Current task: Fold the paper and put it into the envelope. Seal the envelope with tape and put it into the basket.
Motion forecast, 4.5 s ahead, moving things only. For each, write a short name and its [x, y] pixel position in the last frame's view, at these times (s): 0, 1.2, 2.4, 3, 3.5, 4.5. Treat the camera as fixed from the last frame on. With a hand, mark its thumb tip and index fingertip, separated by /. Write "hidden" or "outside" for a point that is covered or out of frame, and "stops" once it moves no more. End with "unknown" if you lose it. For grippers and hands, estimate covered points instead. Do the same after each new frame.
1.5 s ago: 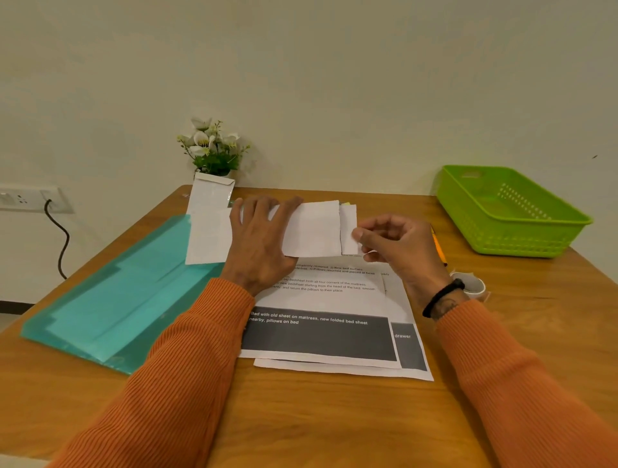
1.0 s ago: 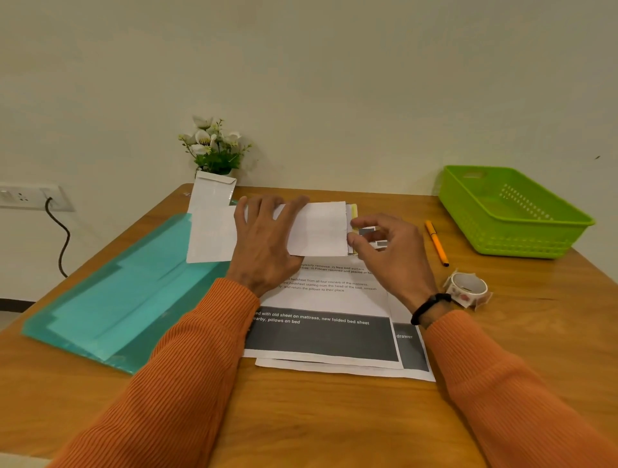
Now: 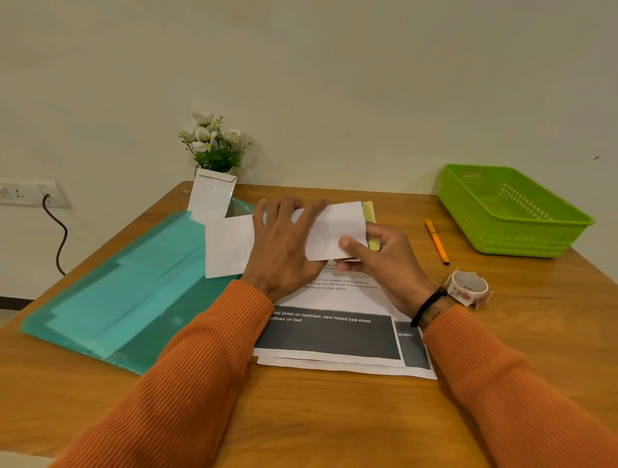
long white envelope: [288, 238] [361, 339] [315, 316] [339, 274] [341, 298] [338, 300]
left hand: [332, 256]/[320, 199] [336, 232]/[343, 242] [321, 201]/[339, 233] [285, 225]/[287, 222] [297, 225]/[293, 228] [300, 237]/[279, 245]
right hand: [344, 240]/[339, 228] [348, 243]/[353, 239] [361, 212]/[349, 225] [346, 254]/[349, 238] [346, 276]/[335, 250] [341, 267]/[327, 268]

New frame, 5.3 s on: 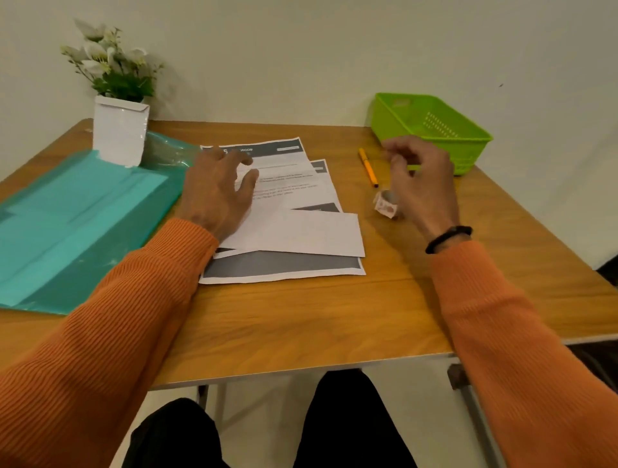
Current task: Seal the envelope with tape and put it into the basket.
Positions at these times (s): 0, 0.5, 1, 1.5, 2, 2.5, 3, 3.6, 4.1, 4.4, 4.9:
long white envelope: [285, 232] [335, 226] [307, 231] [285, 231] [285, 231] [285, 231] [285, 231] [285, 231] [285, 231] [284, 235] [279, 234]
patterned tape roll: [387, 204] [398, 200] [401, 200] [404, 201] [402, 199] [403, 199] [404, 200] [404, 196] [397, 204] stops
small pink piece of tape: hidden hidden hidden hidden hidden hidden hidden [410, 205] [408, 196] [370, 196] [353, 222]
left hand: [256, 170]/[249, 158] [352, 222]/[355, 199] [273, 231]/[299, 225] [383, 207]/[391, 189] [391, 195]/[389, 194] [389, 193]/[388, 193] [391, 192]/[388, 193] [389, 195]/[388, 188] [353, 196]/[341, 186] [338, 246]/[336, 211] [337, 239]/[344, 212]
right hand: [398, 159]/[383, 147] [404, 215]/[413, 192] [400, 210]/[417, 197] [405, 211]/[418, 201] [408, 214]/[410, 211] [407, 218]/[410, 215] [407, 224]/[408, 217] [405, 204]/[423, 201] [410, 198]/[416, 191] [378, 194]/[371, 186] [350, 216]/[340, 206]

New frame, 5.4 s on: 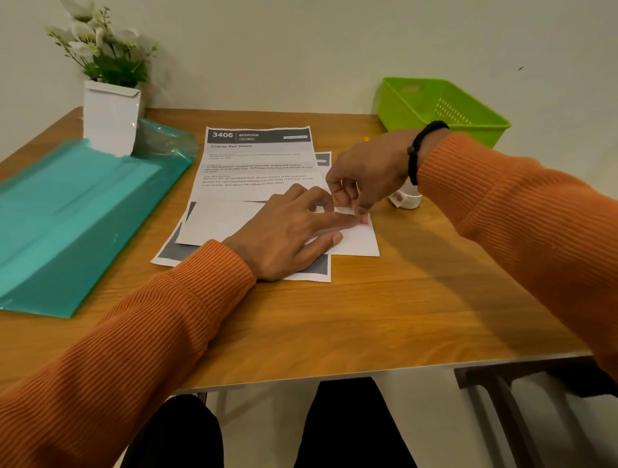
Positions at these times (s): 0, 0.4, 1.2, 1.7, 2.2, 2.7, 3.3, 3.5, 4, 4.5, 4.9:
long white envelope: [278, 229] [278, 229] [278, 229] [278, 229] [278, 229] [277, 223] [284, 224] [281, 224] [276, 220] [274, 219] [276, 201]
small pink piece of tape: [362, 219] [363, 220] [362, 220] [362, 219] [363, 219] [362, 219] [361, 217] [359, 216] [352, 211] [349, 208] [351, 173]
left hand: [338, 230]/[354, 214] [341, 230]/[355, 216] [341, 230]/[355, 216] [344, 231]/[357, 215] [346, 234]/[359, 216] [347, 237]/[355, 218] [243, 176]/[210, 175] [243, 169]/[213, 169] [253, 194]/[218, 179] [253, 194]/[217, 188] [253, 178]/[221, 166]
right hand: [354, 213]/[345, 203] [353, 217]/[343, 204] [356, 216]/[354, 212] [357, 214]/[360, 203] [378, 211]/[353, 214] [396, 233]/[367, 227] [354, 259]/[373, 227] [359, 253]/[373, 221] [369, 215]/[384, 191] [338, 211]/[363, 198] [361, 205]/[376, 181]

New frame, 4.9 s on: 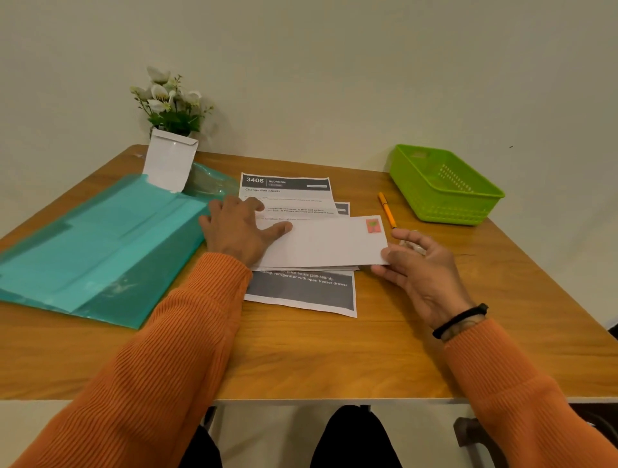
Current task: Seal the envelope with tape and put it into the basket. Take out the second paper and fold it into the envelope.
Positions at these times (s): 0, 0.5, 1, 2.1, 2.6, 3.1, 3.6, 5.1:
long white envelope: [309, 243] [329, 235] [365, 210] [480, 151] [465, 176] [463, 189] stops
small pink piece of tape: [373, 226] [378, 174] [400, 135] [466, 96] [443, 151] hidden hidden hidden
left hand: [289, 222]/[261, 209] [312, 224]/[308, 221] [345, 195]/[337, 194] [462, 201]/[443, 174] [460, 196]/[451, 194] [445, 186]/[438, 191] [319, 168]/[318, 173] [162, 198]/[141, 193]
right hand: [381, 254]/[393, 234] [398, 199]/[407, 183] [391, 237]/[407, 225] [494, 209]/[493, 199] [489, 207]/[485, 203] [486, 198]/[493, 202] [408, 169]/[408, 178] [188, 158]/[187, 151]

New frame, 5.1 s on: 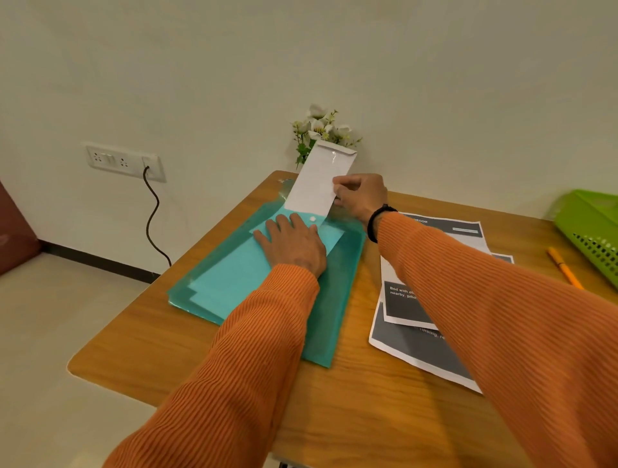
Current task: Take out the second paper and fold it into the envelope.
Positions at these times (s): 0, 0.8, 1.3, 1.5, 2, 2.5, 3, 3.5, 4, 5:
printed sheet headed 3406: [439, 251] [439, 251] [439, 251] [439, 251] [439, 251] [449, 267] [446, 263] [451, 266] [457, 289] [473, 285]
long white envelope: [309, 201] [356, 149] [311, 274] [305, 279] [283, 276] stops
left hand: [311, 226]/[290, 219] [277, 174]/[298, 192] [282, 279]/[275, 270] [280, 279]/[268, 268] [393, 244]/[382, 239] [435, 231]/[405, 225] [417, 228]/[397, 217] [411, 231]/[403, 225] [411, 227]/[408, 220] [412, 232]/[419, 227]
right hand: [336, 189]/[336, 182] [396, 140]/[400, 131] [357, 269]/[358, 253] [349, 269]/[355, 244] [425, 249]/[429, 232] [480, 266]/[488, 255] [485, 267]/[493, 253] [522, 236]/[533, 234] [513, 247]/[512, 240] [520, 256]/[516, 240]

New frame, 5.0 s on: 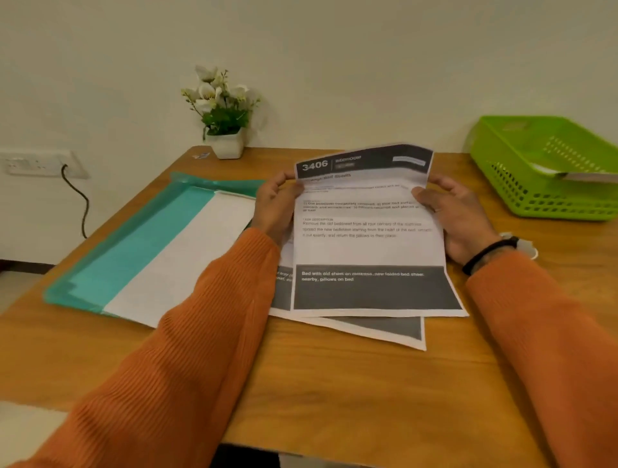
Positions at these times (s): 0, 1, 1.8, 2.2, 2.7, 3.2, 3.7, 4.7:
printed sheet headed 3406: [369, 232] [364, 226] [351, 204] [353, 192] [347, 188] [342, 188] [347, 190] [341, 157]
left hand: [301, 188]/[307, 182] [326, 196]/[312, 176] [306, 192]/[309, 184] [302, 189]/[305, 182] [283, 167]/[299, 180] [301, 158]/[305, 179] [315, 188]/[303, 174] [275, 158]/[291, 178]
right hand: [411, 195]/[411, 179] [403, 194]/[419, 174] [406, 194]/[410, 184] [411, 193]/[414, 176] [410, 194]/[408, 183] [415, 199]/[404, 188] [429, 182]/[415, 176] [412, 192]/[412, 181]

